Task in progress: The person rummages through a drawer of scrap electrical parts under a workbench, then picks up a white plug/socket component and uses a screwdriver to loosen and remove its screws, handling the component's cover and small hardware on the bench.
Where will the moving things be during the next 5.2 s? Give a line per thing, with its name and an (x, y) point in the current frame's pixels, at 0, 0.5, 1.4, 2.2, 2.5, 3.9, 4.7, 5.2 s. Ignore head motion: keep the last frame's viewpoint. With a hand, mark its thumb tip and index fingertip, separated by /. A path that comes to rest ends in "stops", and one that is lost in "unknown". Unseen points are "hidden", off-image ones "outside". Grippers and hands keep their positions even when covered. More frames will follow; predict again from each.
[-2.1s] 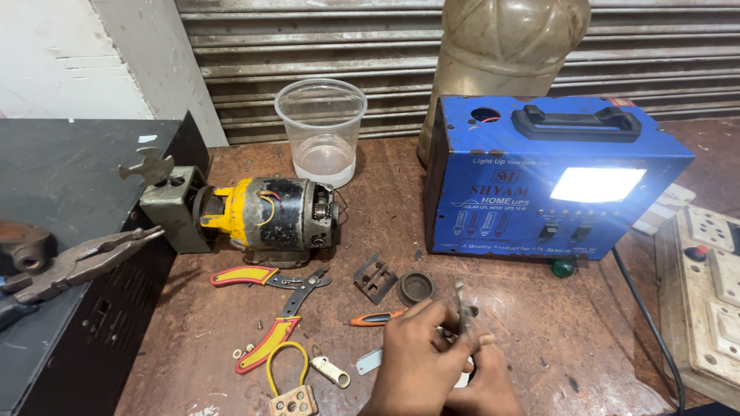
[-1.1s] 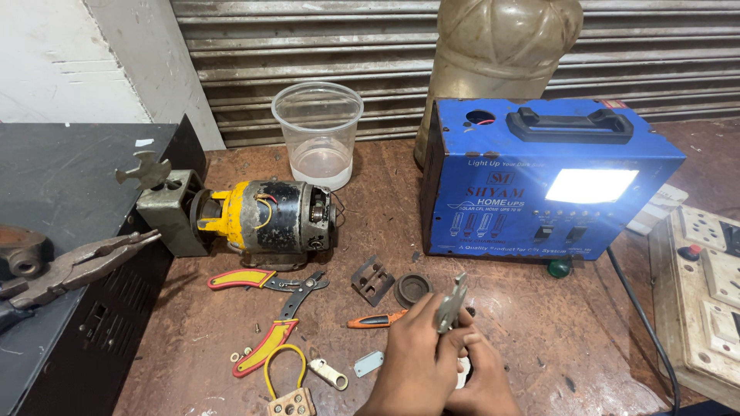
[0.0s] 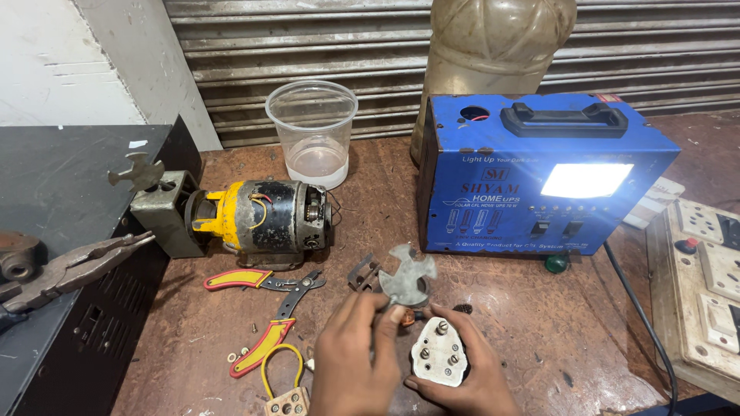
screwdriver with flat notched metal head: (406, 281) (415, 354) (374, 403) stops
white three-pin plug base: (438, 352) (473, 337) (467, 322) (506, 336) (474, 310) (445, 354) (444, 347) (444, 347)
white plug cover: hidden (451, 340) (450, 321) (509, 319) (462, 305) hidden hidden hidden
left hand: (392, 311)/(383, 308) (401, 372)/(393, 359) (460, 318)/(450, 302) (497, 329)/(523, 329) (471, 340)/(457, 304) (427, 349)/(418, 331) (464, 351)/(471, 321) (470, 353)/(474, 320)
right hand: (415, 382)/(437, 310) (456, 347)/(473, 309) (497, 333)/(470, 292) (529, 313)/(489, 296) (520, 315)/(485, 289) (509, 312)/(487, 290) (492, 329)/(468, 290) (491, 329)/(474, 288)

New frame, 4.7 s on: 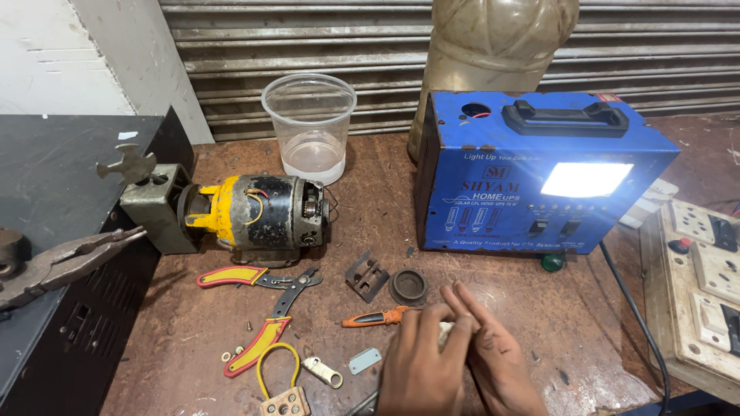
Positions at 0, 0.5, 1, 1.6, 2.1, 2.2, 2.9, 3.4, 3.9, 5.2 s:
white three-pin plug base: (446, 335) (446, 335) (446, 335) (446, 335) (437, 340) (437, 339) (446, 327) (443, 312) (437, 306) (467, 332)
white plug cover: hidden hidden hidden hidden (449, 357) (455, 351) (463, 338) (466, 329) (493, 332) (503, 327)
left hand: (459, 348)/(466, 318) (465, 349)/(469, 317) (405, 314)/(406, 289) (430, 351)/(411, 307) (437, 362)/(409, 322) (436, 351)/(410, 325) (432, 343)/(417, 320) (427, 332)/(422, 315) (420, 329)/(422, 311) (463, 361)/(452, 316)
right hand: (486, 326)/(462, 288) (485, 326)/(468, 286) (480, 321)/(461, 285) (482, 317)/(454, 288) (479, 319)/(452, 292) (475, 322)/(452, 294) (460, 337)/(454, 296) (469, 334)/(466, 296) (499, 351)/(503, 294) (479, 324)/(471, 294)

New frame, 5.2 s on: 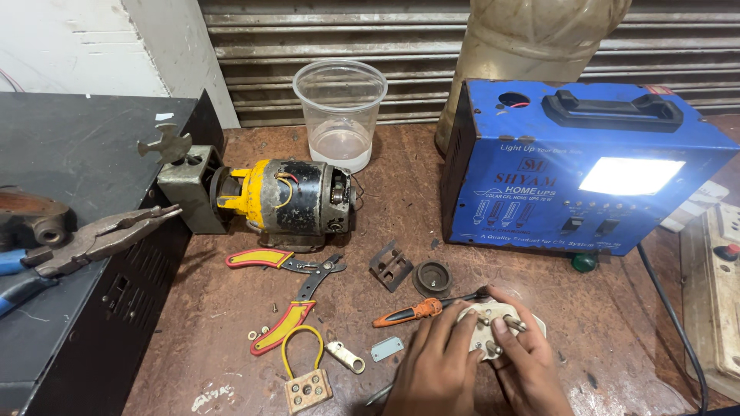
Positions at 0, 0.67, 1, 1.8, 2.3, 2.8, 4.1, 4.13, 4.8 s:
white three-pin plug base: (490, 329) (495, 348) (501, 348) (473, 332) (493, 360) (496, 365) (498, 368) stops
dark slotted metal bracket: (391, 266) (391, 266) (391, 266) (391, 266) (390, 271) (430, 274) (478, 370) (478, 369) (482, 364)
left hand: (481, 359)/(471, 313) (421, 391)/(424, 353) (419, 365)/(416, 348) (378, 304)/(372, 281) (367, 282)/(377, 251) (408, 294)/(415, 280) (459, 368)/(470, 349) (460, 367)/(469, 349) (465, 374)/(476, 349)
right hand: (499, 322)/(491, 292) (501, 321)/(490, 297) (519, 328)/(495, 295) (495, 327)/(486, 288) (519, 319)/(473, 308) (513, 330)/(476, 327) (503, 333)/(477, 331) stops

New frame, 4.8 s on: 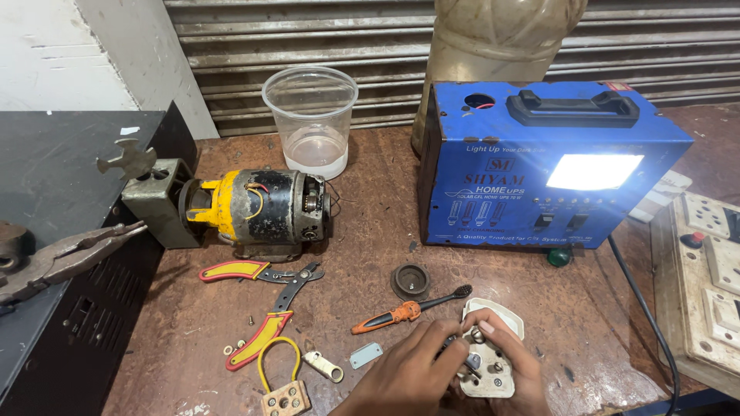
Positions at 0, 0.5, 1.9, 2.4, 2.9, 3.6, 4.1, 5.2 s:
white three-pin plug base: (486, 366) (493, 361) (488, 352) (488, 351) (486, 355) (500, 354) (496, 356) (491, 356)
dark slotted metal bracket: (466, 361) (480, 356) (436, 327) (423, 331) (405, 335) stops
left hand: (452, 372)/(461, 346) (465, 361)/(467, 335) (444, 334)/(422, 315) (437, 342)/(442, 307) (452, 357)/(464, 328) (476, 358)/(469, 348) (471, 358)/(467, 338) (472, 358)/(460, 343)
right hand: (489, 327)/(469, 325) (496, 326)/(477, 321) (509, 323)/(488, 311) (511, 324)/(491, 310) (507, 329)/(487, 315) (521, 328)/(492, 317) (511, 343)/(491, 312) (507, 342)/(483, 312)

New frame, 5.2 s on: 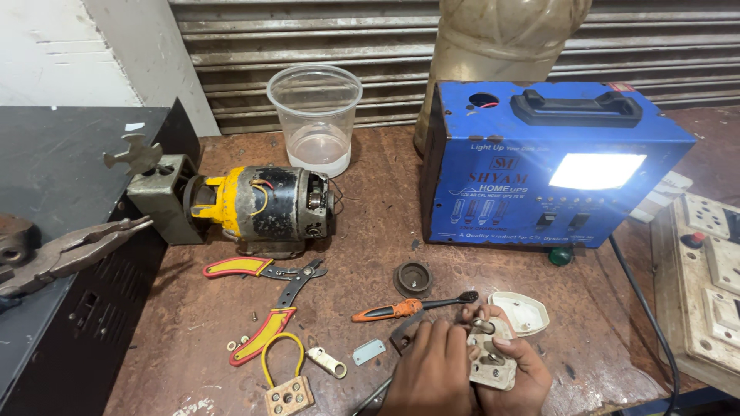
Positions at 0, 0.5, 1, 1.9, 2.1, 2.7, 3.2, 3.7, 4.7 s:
white three-pin plug base: (490, 355) (484, 357) (484, 359) (482, 357) (482, 357) (480, 355) (486, 336) (479, 327) (467, 303)
left hand: (472, 356)/(460, 341) (475, 356)/(452, 341) (462, 356)/(453, 347) (464, 360)/(450, 338) (468, 353)/(447, 349) (452, 339)/(437, 339) (474, 374)/(475, 362) (453, 372)/(458, 344) (442, 336)/(439, 315)
right hand: (506, 341)/(482, 311) (499, 345)/(475, 317) (499, 344)/(475, 316) (496, 342)/(473, 316) (495, 343)/(472, 316) (496, 331)/(476, 310) (507, 314)/(474, 302) (500, 310)/(457, 298) (474, 334)/(469, 302)

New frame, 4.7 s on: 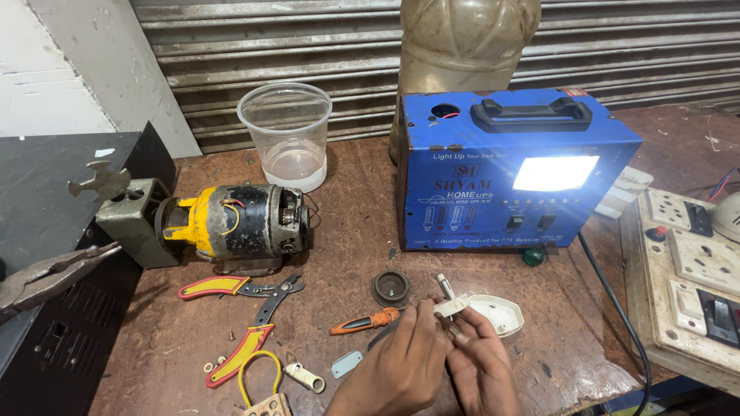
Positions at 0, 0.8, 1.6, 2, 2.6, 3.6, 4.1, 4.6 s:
white three-pin plug base: (451, 306) (444, 325) stops
metal plug pin: (453, 329) (497, 331) (485, 340) (426, 344) (429, 343) (431, 351) stops
left hand: (429, 341)/(425, 321) (427, 367)/(423, 343) (427, 369)/(430, 354) (410, 338)/(414, 330) (404, 335)/(408, 331) (411, 345)/(412, 342) stops
right hand: (464, 337)/(457, 306) (506, 329)/(501, 301) (490, 343)/(484, 332) (454, 358)/(443, 339) (451, 357)/(447, 340) (457, 351)/(441, 351) (449, 351)/(446, 337) (463, 345)/(446, 336)

